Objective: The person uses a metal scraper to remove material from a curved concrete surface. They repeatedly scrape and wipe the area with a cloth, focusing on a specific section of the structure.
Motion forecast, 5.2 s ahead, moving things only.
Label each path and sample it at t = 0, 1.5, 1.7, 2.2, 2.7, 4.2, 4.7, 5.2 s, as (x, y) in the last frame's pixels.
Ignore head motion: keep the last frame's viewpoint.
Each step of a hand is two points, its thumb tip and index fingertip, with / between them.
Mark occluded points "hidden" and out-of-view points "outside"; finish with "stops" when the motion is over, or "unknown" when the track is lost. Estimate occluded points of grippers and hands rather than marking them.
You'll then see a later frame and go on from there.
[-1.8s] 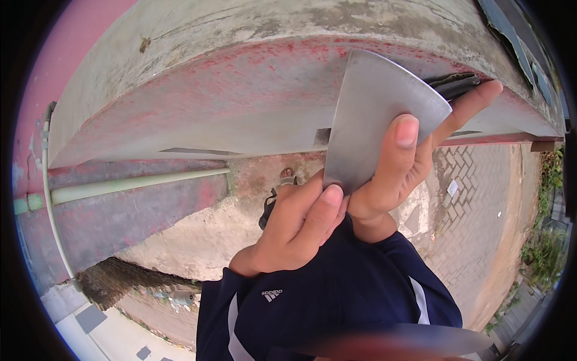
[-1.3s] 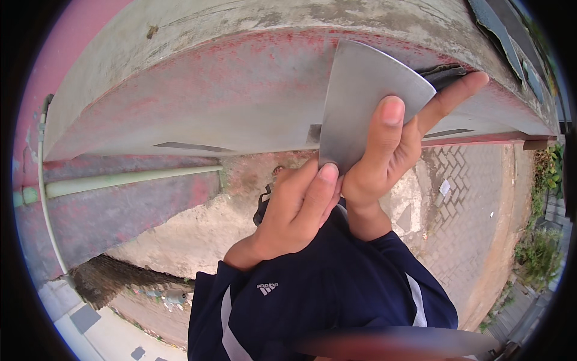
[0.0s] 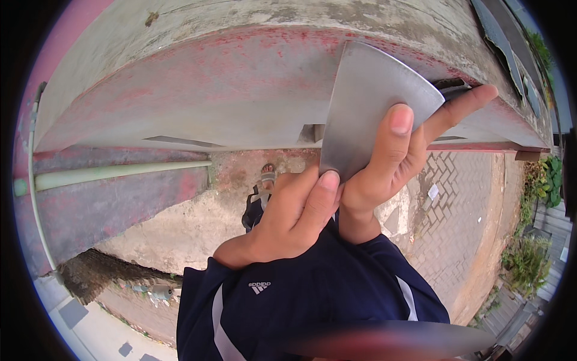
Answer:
metal scraper with wooden handle: (362, 116) (369, 112) (370, 117) (374, 113) (373, 120) (361, 81) (301, 162) (354, 173)
folded dark gray sandpaper: (451, 88) (457, 92) (458, 90) (458, 89) (454, 91) (467, 110) (485, 60) (422, 7)
left hand: (332, 175)/(334, 194) (341, 172)/(345, 194) (341, 178)/(344, 199) (340, 173)/(344, 193) (343, 178)/(345, 201) (327, 149)/(332, 171) (288, 197)/(300, 201) (319, 226)/(322, 167)
right hand: (408, 121)/(369, 96) (417, 106)/(369, 108) (419, 115)/(377, 98) (421, 106)/(377, 112) (417, 116)/(377, 108) (452, 109)/(492, 106) (476, 51)/(501, 2) (398, 174)/(382, 123)

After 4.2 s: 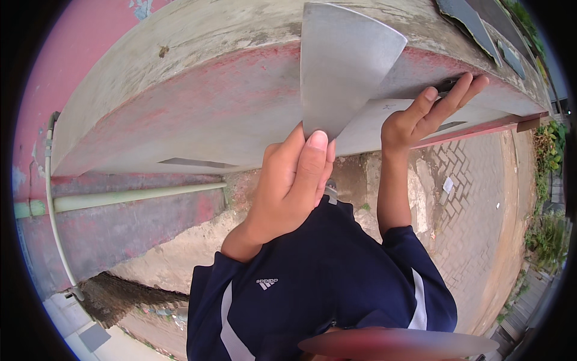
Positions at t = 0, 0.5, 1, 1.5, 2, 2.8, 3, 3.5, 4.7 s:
metal scraper with wooden handle: (338, 79) (304, 163) (348, 162) (346, 121) (347, 116) (353, 107) (356, 118) (353, 116) (340, 116)
folded dark gray sandpaper: (448, 87) (433, 30) (396, 17) stops
left hand: (318, 142)/(327, 163) (296, 196)/(308, 200) (325, 218)/(322, 164) (332, 187)/(313, 130) (338, 199)/(318, 138) (338, 194)/(308, 129) (348, 199)/(324, 137) (342, 192)/(308, 125) (332, 201)/(303, 136)
right hand: (431, 88)/(469, 76) (409, 23)/outside (381, 151)/(364, 113) (350, 90)/(323, 96) (351, 87)/(321, 94) (360, 88)/(327, 89) (360, 87)/(332, 94) (357, 88)/(329, 93) (338, 95)/(314, 92)

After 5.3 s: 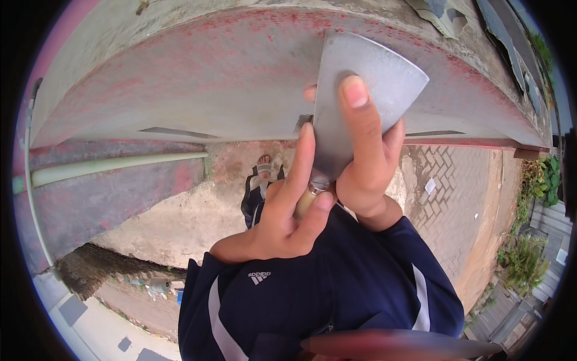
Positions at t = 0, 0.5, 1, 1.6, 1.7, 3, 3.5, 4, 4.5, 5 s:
metal scraper with wooden handle: (350, 113) (339, 111) (338, 109) (333, 112) (334, 113) (315, 114) (353, 137) (423, 132) (433, 156) (392, 130)
left hand: (317, 197)/(290, 124) (316, 190)/(290, 123) (318, 193)/(293, 123) (317, 201)/(292, 121) (316, 200)/(292, 123) (302, 195)/(279, 124) (320, 195)/(312, 132) (309, 170)/(298, 108) (394, 151)/(429, 126) (403, 165)/(388, 86)
right hand: (351, 92)/(319, 80) (345, 80)/(305, 82) (333, 80)/(303, 70) (341, 84)/(300, 82) (338, 81)/(297, 81) (297, 76)/(275, 81) (350, 115)/(321, 108) (446, 142)/(399, 135) (454, 159)/(413, 139) (434, 122)/(361, 93)

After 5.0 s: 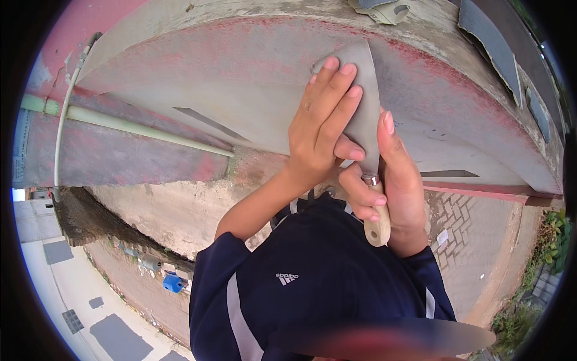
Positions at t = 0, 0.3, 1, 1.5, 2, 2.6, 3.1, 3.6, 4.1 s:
metal scraper with wooden handle: (361, 122) (368, 122) (371, 118) (349, 109) (375, 124) (381, 122) (362, 115) (360, 109) (343, 104)
left hand: (368, 154)/(359, 83) (382, 172)/(371, 79) (376, 151)/(370, 72) (355, 136)/(354, 65) (376, 147)/(382, 83) (366, 111)/(381, 86) (345, 101)/(364, 76) (347, 92)/(349, 63) (343, 100)/(340, 69)
right hand: (397, 112)/(343, 93) (407, 108)/(350, 100) (399, 105)/(346, 104) (390, 110)/(337, 111) (405, 113)/(354, 119) (409, 106)/(352, 131) (402, 102)/(350, 148) (381, 85)/(338, 129) (384, 83)/(332, 140)

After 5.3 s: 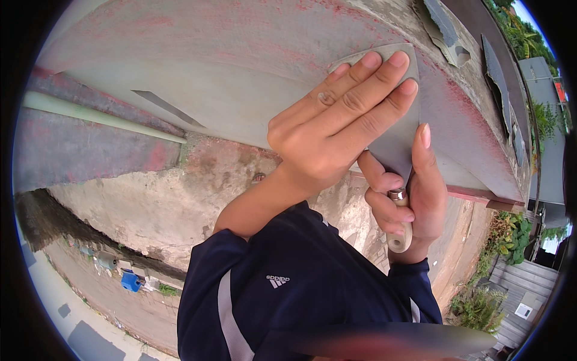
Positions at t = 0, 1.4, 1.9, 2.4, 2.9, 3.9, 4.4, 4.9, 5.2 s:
metal scraper with wooden handle: (393, 126) (350, 105) (357, 117) (336, 97) (361, 112) (346, 105) (321, 92) (342, 109) (330, 90)
left hand: (384, 106)/(401, 81) (339, 76)/(355, 47) (331, 76)/(349, 51) (332, 73)/(347, 46) (348, 79)/(361, 54) (330, 70)/(342, 42) (337, 80)/(332, 36) (352, 86)/(353, 48) (313, 57)/(328, 33)
right hand: (424, 115)/(360, 127) (400, 91)/(328, 117) (392, 88)/(338, 140) (393, 91)/(335, 136) (405, 95)/(342, 135) (376, 74)/(314, 111) (381, 84)/(310, 111) (388, 97)/(323, 115) (373, 81)/(336, 134)

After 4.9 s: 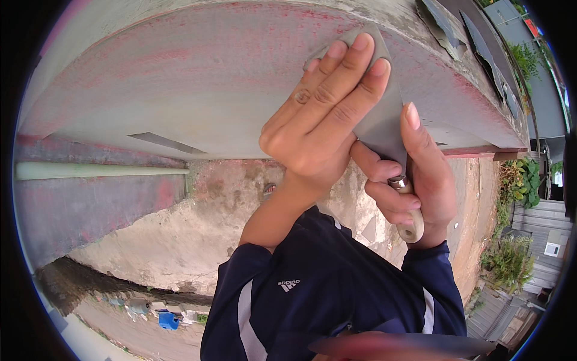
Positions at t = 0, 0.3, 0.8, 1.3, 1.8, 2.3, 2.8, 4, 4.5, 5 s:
metal scraper with wooden handle: (377, 116) (364, 102) (284, 97) (294, 89) (253, 105) (298, 185) (277, 205) (172, 172) (177, 173) (181, 166)
folded dark gray sandpaper: (441, 29) (441, 29) (441, 29) (441, 29) (441, 29) (441, 29) (441, 29) (488, 145) (469, 91) (466, 114)
left hand: (381, 94)/(376, 60) (333, 70)/(352, 48) (288, 64)/(283, 38) (277, 59)/(300, 24) (222, 92)/(234, 60) (241, 236)/(242, 226) (309, 210)/(311, 208) (197, 192)/(200, 189) (200, 194)/(204, 190) (201, 189)/(204, 184)
right hand: (412, 99)/(357, 123) (404, 91)/(378, 140) (336, 68)/(295, 118) (344, 66)/(295, 112) (274, 91)/(266, 140) (306, 194)/(303, 197) (422, 177)/(430, 156) (484, 131)/(497, 120) (424, 81)/(483, 77) (450, 113)/(480, 108)

